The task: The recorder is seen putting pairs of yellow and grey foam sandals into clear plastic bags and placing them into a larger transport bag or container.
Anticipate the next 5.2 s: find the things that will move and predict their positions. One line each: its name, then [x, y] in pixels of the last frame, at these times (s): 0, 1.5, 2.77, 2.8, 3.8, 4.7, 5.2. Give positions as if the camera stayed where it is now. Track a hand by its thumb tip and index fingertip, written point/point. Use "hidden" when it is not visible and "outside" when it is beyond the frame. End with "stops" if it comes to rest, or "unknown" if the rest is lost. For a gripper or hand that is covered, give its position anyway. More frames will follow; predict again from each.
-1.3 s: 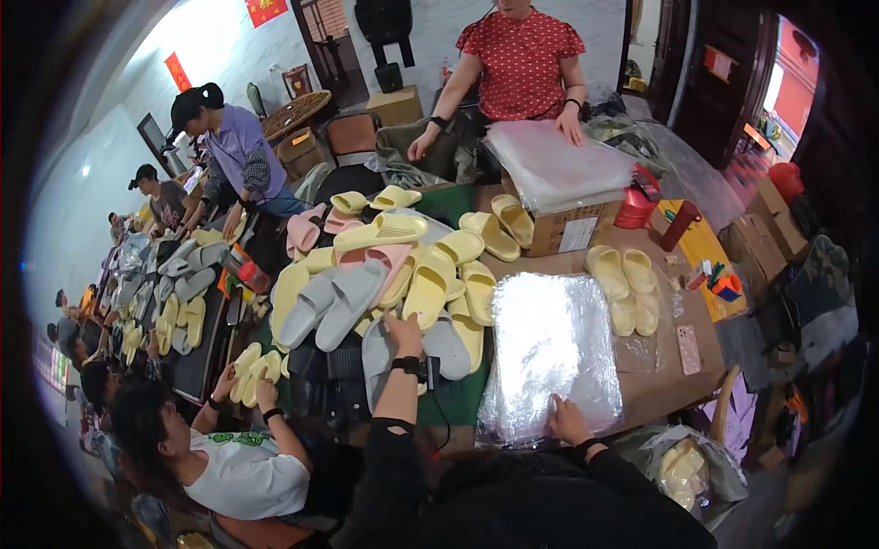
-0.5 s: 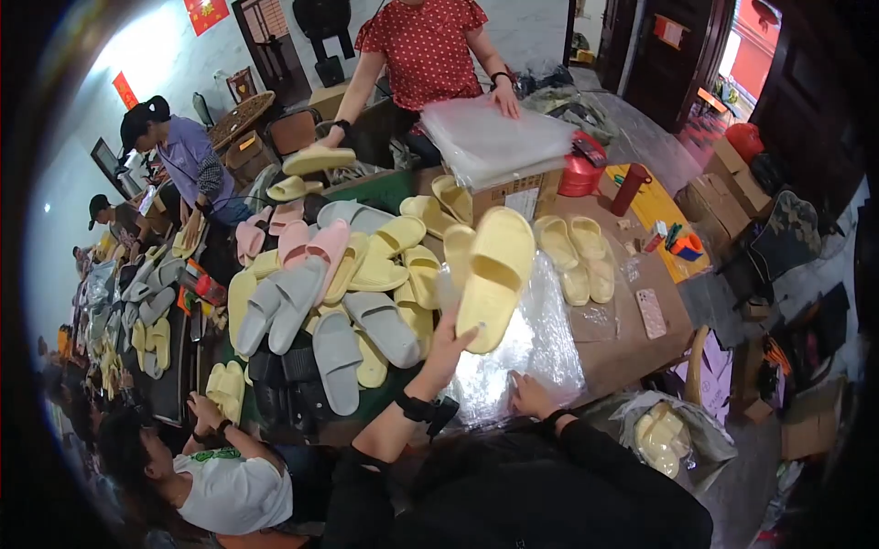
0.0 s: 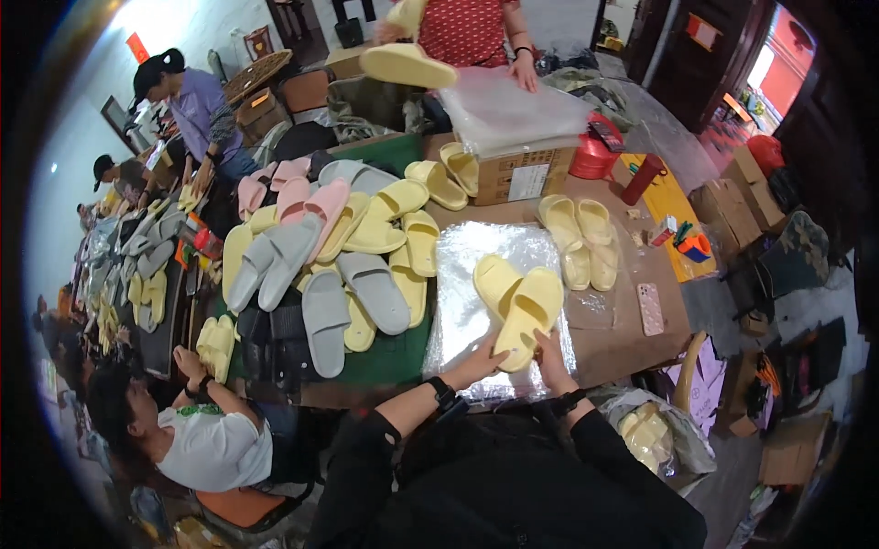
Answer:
pair of yellow foam sandals: [519, 305] [521, 295] [522, 354] [524, 351] [539, 303] [502, 291] [513, 299]
left hand: [506, 351]/[502, 335] [488, 372]/[499, 360] [474, 336]/[483, 325] [472, 336]/[481, 324] [489, 330]/[485, 294] [458, 382]/[475, 344] [482, 363]/[486, 340]
right hand: [535, 337]/[540, 325] [529, 309]/[525, 297] [513, 369]/[517, 367] [509, 366]/[514, 364] [505, 319]/[514, 311] [490, 311]/[501, 291] [518, 377]/[535, 333]

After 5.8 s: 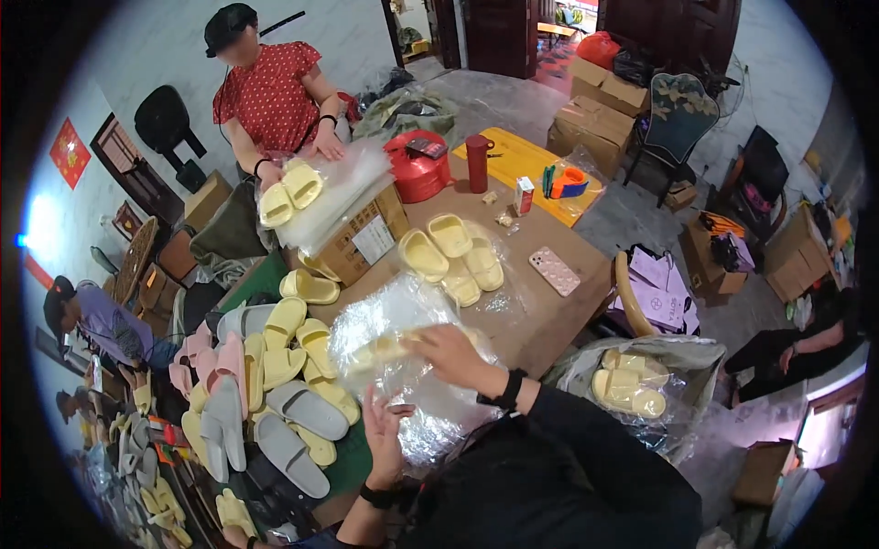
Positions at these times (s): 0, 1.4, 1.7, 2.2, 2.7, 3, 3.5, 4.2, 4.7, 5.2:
pair of yellow foam sandals: [405, 350] [426, 244] stops
clear plastic bag: [405, 346] [430, 247] stops
pair of grey foam sandals: [299, 432] [299, 432] [295, 413] [354, 362] [412, 361] [422, 373] stops
left hand: [395, 413]/[375, 388] [309, 435]/[308, 428] [289, 429]/[282, 428] [353, 412]/[346, 396] [393, 378]/[403, 379] [418, 390]/[424, 387] [436, 423]/[431, 412] [436, 424]/[433, 412] [444, 437]/[436, 414] [450, 440]/[447, 418]
right hand: [430, 358]/[404, 342] [415, 426]/[414, 421] [392, 418]/[390, 394] [400, 381]/[400, 362] [455, 344]/[465, 339] [440, 368]/[455, 344] [442, 363]/[452, 338] [452, 363]/[456, 337] [455, 361]/[454, 340] [451, 357]/[444, 343]

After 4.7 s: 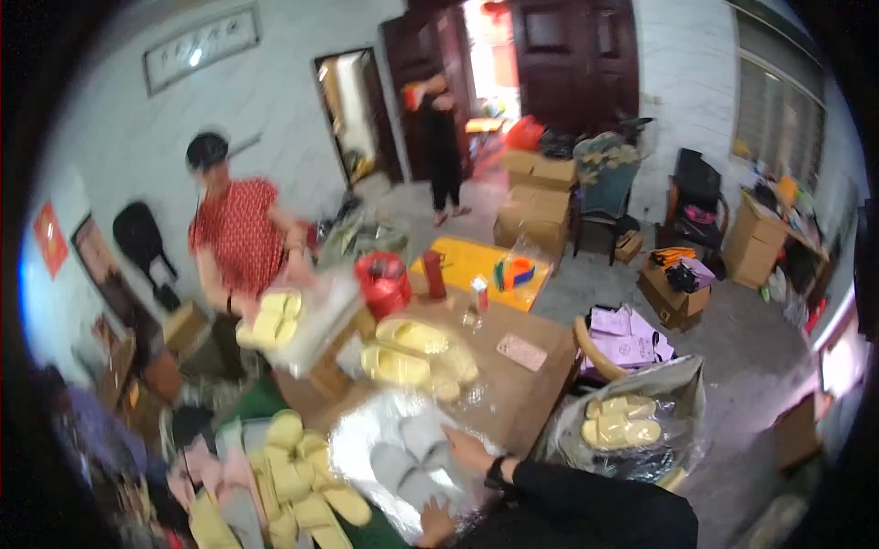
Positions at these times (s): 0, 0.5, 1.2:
pair of grey foam sandals: [419, 460] [418, 457] [446, 464]
right hand: [451, 444]/[446, 426] [447, 441]/[438, 430] [470, 458]/[457, 451]

